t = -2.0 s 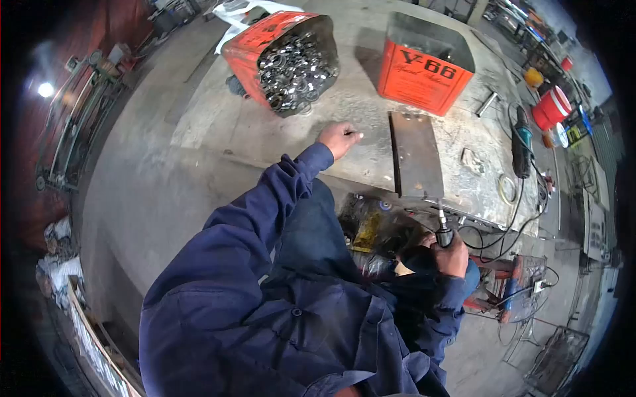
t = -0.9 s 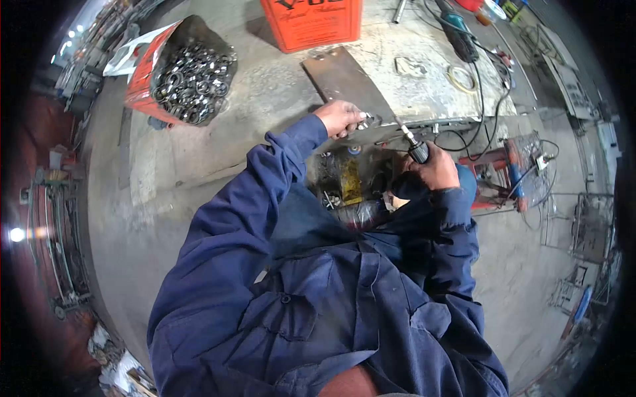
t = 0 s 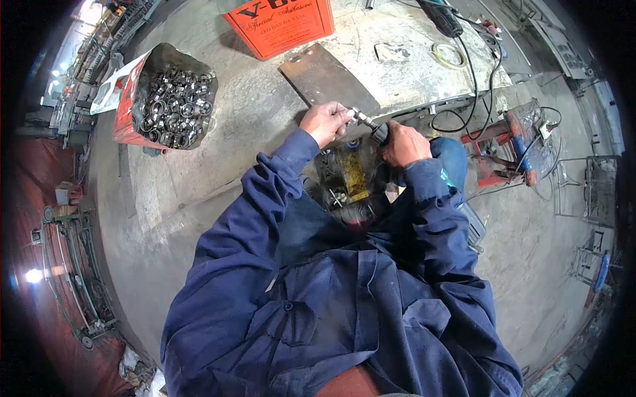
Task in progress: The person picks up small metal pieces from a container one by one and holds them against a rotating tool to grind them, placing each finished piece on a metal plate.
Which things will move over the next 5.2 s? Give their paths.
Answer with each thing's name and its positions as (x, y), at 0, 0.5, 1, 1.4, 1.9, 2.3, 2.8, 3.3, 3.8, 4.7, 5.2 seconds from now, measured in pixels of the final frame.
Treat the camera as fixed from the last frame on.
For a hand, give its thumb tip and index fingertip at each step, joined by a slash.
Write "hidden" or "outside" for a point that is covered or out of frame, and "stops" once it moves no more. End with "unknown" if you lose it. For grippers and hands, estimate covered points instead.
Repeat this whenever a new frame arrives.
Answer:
cordless drill with grinding bit: (382, 133) (377, 137) (380, 134) (379, 138) (383, 135) (378, 139) (379, 136) (382, 134) (414, 142) stops
left hand: (352, 113)/(349, 122) (350, 116)/(349, 123) (349, 118)/(349, 125) (349, 121)/(348, 127) (349, 118)/(347, 124) (349, 116)/(349, 123) (353, 113)/(349, 121) (349, 117)/(346, 124) (356, 108)/(349, 120) (191, 113)/(187, 107) (192, 111)/(191, 109)
right hand: (386, 148)/(391, 134) (384, 150)/(388, 137) (385, 149)/(389, 135) (387, 155)/(388, 137) (387, 151)/(391, 138) (384, 153)/(389, 140) (385, 150)/(388, 138) (385, 149)/(388, 137) (409, 159)/(414, 140) (403, 153)/(407, 141) (404, 154)/(410, 137)

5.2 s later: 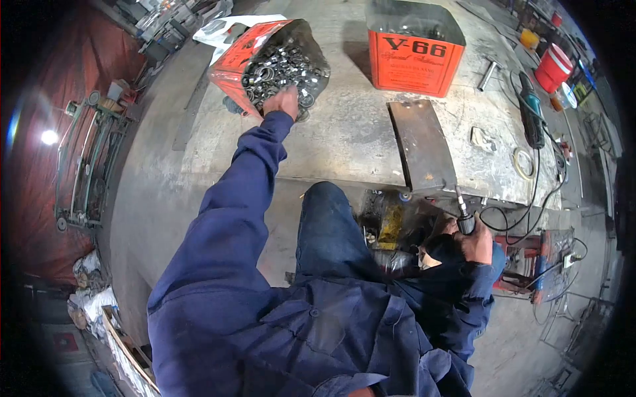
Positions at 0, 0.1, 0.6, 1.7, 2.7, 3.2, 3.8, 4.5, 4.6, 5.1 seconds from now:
cordless drill with grinding bit: (466, 224) (466, 225) (466, 225) (448, 207) (445, 205) (439, 209) (441, 209) (466, 223) stops
small metal ring clamp: hidden (339, 100) (433, 170) (441, 175) (436, 175) (432, 177) (432, 176) (451, 67) hidden hidden
left hand: (297, 96)/(297, 93) (335, 102)/(332, 106) (437, 169)/(428, 172) (447, 175)/(434, 176) (442, 174)/(431, 178) (434, 179)/(425, 182) (435, 176)/(425, 181) (446, 63)/(433, 73) (387, 7)/(380, 15) (301, 99)/(295, 96)
right hand: (457, 233)/(467, 221) (456, 235)/(468, 221) (458, 237)/(468, 225) (447, 220)/(454, 210) (444, 220)/(451, 209) (440, 223)/(446, 211) (440, 223)/(446, 212) (457, 234)/(469, 221) stops

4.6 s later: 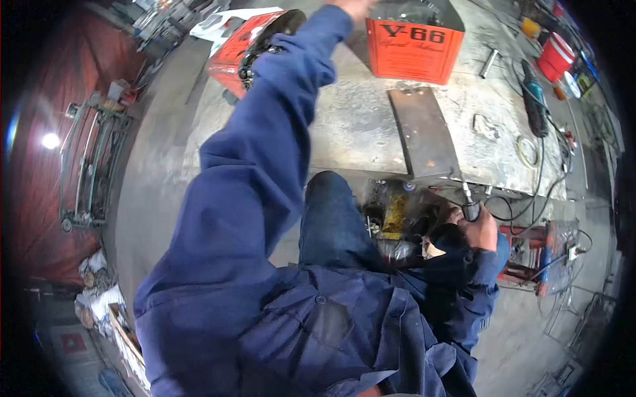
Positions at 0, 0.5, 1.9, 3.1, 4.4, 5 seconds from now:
cordless drill with grinding bit: (471, 211) (470, 211) (487, 208) (454, 198) (449, 194) (445, 195)
left hand: outside/(375, 2) (300, 89)/(293, 86) (445, 160)/(438, 164) (446, 164)/(435, 167) (443, 161)/(433, 165) (437, 163)/(430, 167)
right hand: (461, 221)/(473, 207) (460, 221)/(471, 209) (478, 219)/(487, 209) (452, 212)/(459, 200) (448, 209)/(456, 199) (444, 208)/(451, 199)

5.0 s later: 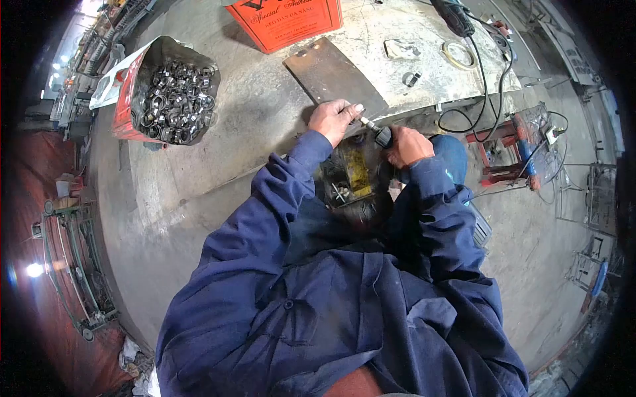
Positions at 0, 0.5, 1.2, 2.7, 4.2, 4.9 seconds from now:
cordless drill with grinding bit: (384, 136) (382, 137) (385, 135) (455, 134) (418, 142) (389, 138)
small metal ring clamp: (411, 79) (411, 79) (411, 79) (411, 79) (361, 115) (363, 113)
left hand: (359, 109)/(355, 116) (357, 112)/(350, 121) (356, 111)/(349, 122) (405, 64)/(394, 61) (362, 109)/(353, 119) (359, 113)/(358, 117)
right hand: (389, 150)/(393, 137) (389, 151)/(390, 136) (390, 148)/(392, 135) (448, 147)/(456, 135) (416, 158)/(422, 140) (397, 150)/(399, 135)

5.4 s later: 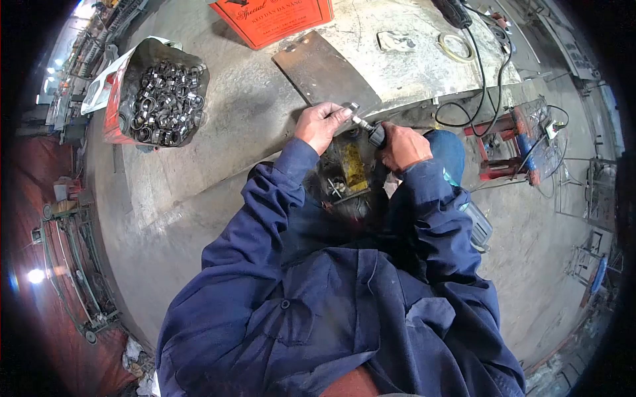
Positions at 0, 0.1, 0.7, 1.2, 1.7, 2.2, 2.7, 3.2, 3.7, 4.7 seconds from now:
cordless drill with grinding bit: (378, 136) (378, 136) (379, 132) (378, 135) (380, 131) (380, 130) (375, 135) (378, 127) (375, 134) (416, 137)
left hand: (348, 113)/(346, 117) (348, 112)/(346, 116) (349, 109)/(346, 114) (350, 106)/(345, 113) (348, 107)/(344, 114) (346, 110)/(342, 116) (345, 111)/(339, 117) (347, 103)/(342, 113) (348, 104)/(342, 113) (195, 100)/(192, 101)
right hand: (387, 149)/(388, 134) (387, 149)/(387, 134) (389, 147)/(388, 131) (387, 150)/(385, 131) (388, 146)/(389, 130) (386, 145)/(387, 132) (386, 148)/(385, 135) (384, 142)/(388, 129) (383, 148)/(386, 133) (408, 152)/(416, 133)

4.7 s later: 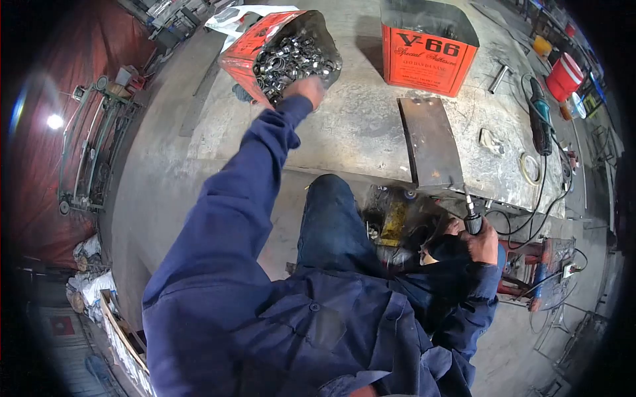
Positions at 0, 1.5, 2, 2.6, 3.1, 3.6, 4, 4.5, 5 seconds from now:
cordless drill with grinding bit: (474, 224) (451, 205) (450, 204) (448, 204) (449, 203) (446, 204) stops
left hand: (321, 89)/(317, 88) (439, 176)/(432, 176) (438, 176)/(433, 178) stops
right hand: (464, 232)/(475, 221) (451, 217)/(457, 208) (448, 217)/(457, 208) (445, 217)/(452, 209) (449, 217)/(454, 208) (447, 219)/(453, 208) stops

